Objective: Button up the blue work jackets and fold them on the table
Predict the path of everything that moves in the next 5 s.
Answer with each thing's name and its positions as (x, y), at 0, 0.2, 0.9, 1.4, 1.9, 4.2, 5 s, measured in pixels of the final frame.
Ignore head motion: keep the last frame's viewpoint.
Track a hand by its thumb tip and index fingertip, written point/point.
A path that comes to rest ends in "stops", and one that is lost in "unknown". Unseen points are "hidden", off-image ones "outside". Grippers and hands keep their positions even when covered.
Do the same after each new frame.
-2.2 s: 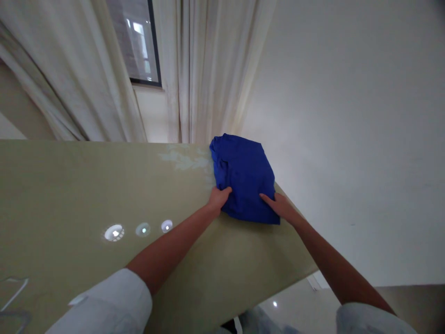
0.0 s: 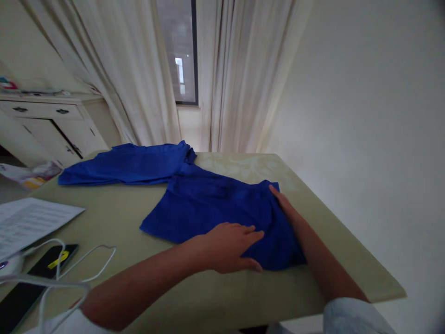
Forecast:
blue work jacket with reflective stripes: (222, 212) (240, 228) (242, 281) (226, 239) (222, 249) (227, 237) (229, 244)
left hand: (261, 267)/(265, 233) (200, 198)/(195, 186) (184, 198)/(182, 196) (185, 170)/(178, 164) (181, 191)/(184, 181) (223, 156)/(216, 144) (229, 193)/(224, 192)
right hand: (269, 184)/(260, 191) (287, 198)/(290, 198) (321, 223)/(310, 212) (270, 173)/(285, 158) (189, 201)/(190, 186) (300, 197)/(297, 206) (300, 198)/(297, 206)

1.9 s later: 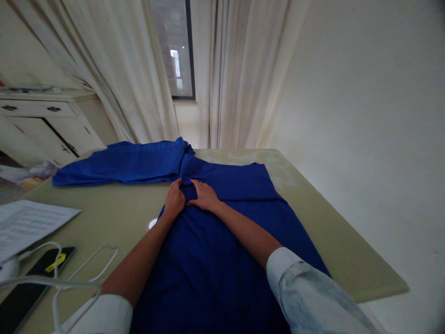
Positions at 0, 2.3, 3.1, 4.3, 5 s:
blue work jacket with reflective stripes: (222, 246) (227, 234) (229, 240) (233, 247) (219, 245)
left hand: (180, 189)/(182, 179) (222, 152)/(214, 140) (229, 189)/(223, 188) (243, 240)/(249, 218) outside/(272, 319)
right hand: (189, 199)/(189, 183) (301, 192)/(298, 201) (301, 193)/(298, 201) (304, 193)/(303, 201) (240, 272)/(236, 256)

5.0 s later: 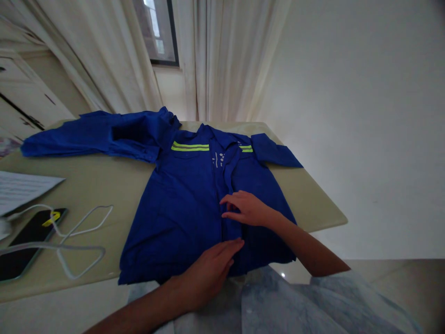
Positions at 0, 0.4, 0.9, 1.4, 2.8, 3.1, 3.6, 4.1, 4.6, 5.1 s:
blue work jacket with reflective stripes: (207, 204) (209, 202) (209, 203) (210, 203) (209, 205) (209, 205) (210, 204) (217, 201) (218, 192) (216, 190)
left hand: (228, 262)/(246, 243) (216, 257)/(236, 243) (224, 248)/(234, 238) (224, 245)/(231, 232) (224, 248)/(228, 221) (220, 245)/(227, 220) (224, 255)/(228, 230) (221, 148)/(219, 147) (214, 131)/(214, 124) (209, 131)/(210, 129)
right hand: (223, 218)/(220, 207) (225, 214)/(220, 207) (221, 217)/(217, 211) (222, 217)/(217, 214) (214, 185)/(212, 183) (214, 179)/(210, 178) (217, 161)/(217, 157) (234, 148)/(237, 141) (229, 148)/(230, 142) (212, 164)/(209, 152)

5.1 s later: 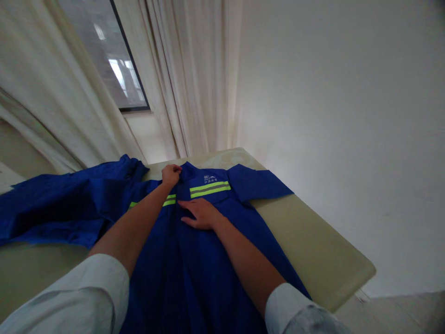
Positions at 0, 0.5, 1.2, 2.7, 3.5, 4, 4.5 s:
blue work jacket with reflective stripes: (195, 250) (192, 251) (187, 260) (182, 282) (184, 273) (189, 271) (191, 272)
right hand: (182, 218)/(177, 201) (180, 224)/(177, 203) (181, 221)/(180, 206) (183, 204)/(186, 188) (231, 172)/(239, 165) (222, 180)/(230, 167) (225, 181)/(236, 179)

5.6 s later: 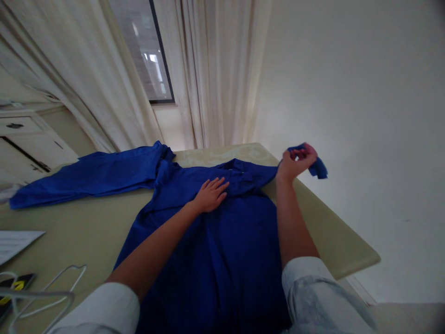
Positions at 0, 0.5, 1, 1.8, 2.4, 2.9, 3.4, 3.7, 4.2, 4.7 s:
blue work jacket with reflective stripes: (212, 241) (207, 243) (207, 240) (204, 224) (207, 231) (215, 249) (222, 254) (204, 202) (207, 204) (273, 184)
left hand: (224, 190)/(226, 182) (176, 174)/(172, 169) (174, 181)/(166, 179) (181, 190)/(182, 180) (217, 290)/(216, 250) outside/(154, 327) unknown
right hand: (284, 155)/(299, 146) (213, 188)/(211, 181) (242, 173)/(248, 174) (224, 181)/(226, 170) (220, 255)/(210, 229) (281, 325)/(251, 290) (350, 255)/(336, 227) (252, 150)/(260, 134) (244, 175)/(248, 170) (272, 105)/(281, 105)

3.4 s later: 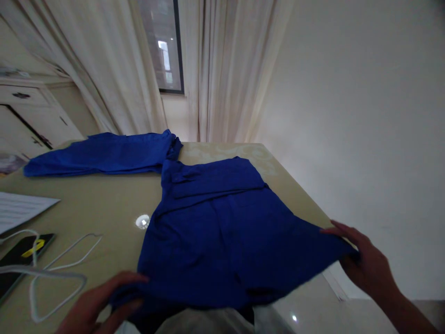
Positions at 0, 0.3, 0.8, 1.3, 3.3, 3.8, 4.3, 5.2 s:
blue work jacket with reflective stripes: (222, 237) (212, 189) (211, 192) (274, 177) (279, 174) stops
blue work jacket with reflective stripes: (108, 154) (108, 154) (108, 154) (108, 154) (195, 188) (213, 192) (212, 228) (204, 223)
right hand: (334, 241)/(326, 217) (259, 148)/(268, 134) (247, 171)/(251, 167) (282, 109)/(290, 110) (244, 166)/(249, 150) unknown

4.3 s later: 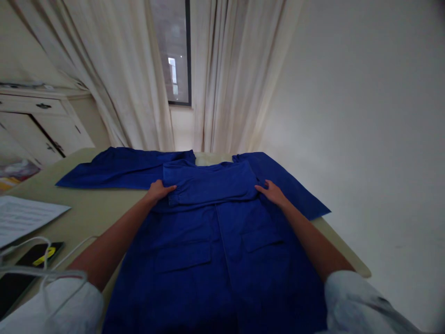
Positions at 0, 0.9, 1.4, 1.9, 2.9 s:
blue work jacket with reflective stripes: (217, 241) (210, 233) (218, 228) (213, 227) (210, 220)
left hand: (178, 186)/(170, 184) (200, 169)/(200, 171) (208, 185)/(210, 184) unknown
right hand: (256, 187)/(263, 181) (204, 179)/(209, 167) unknown

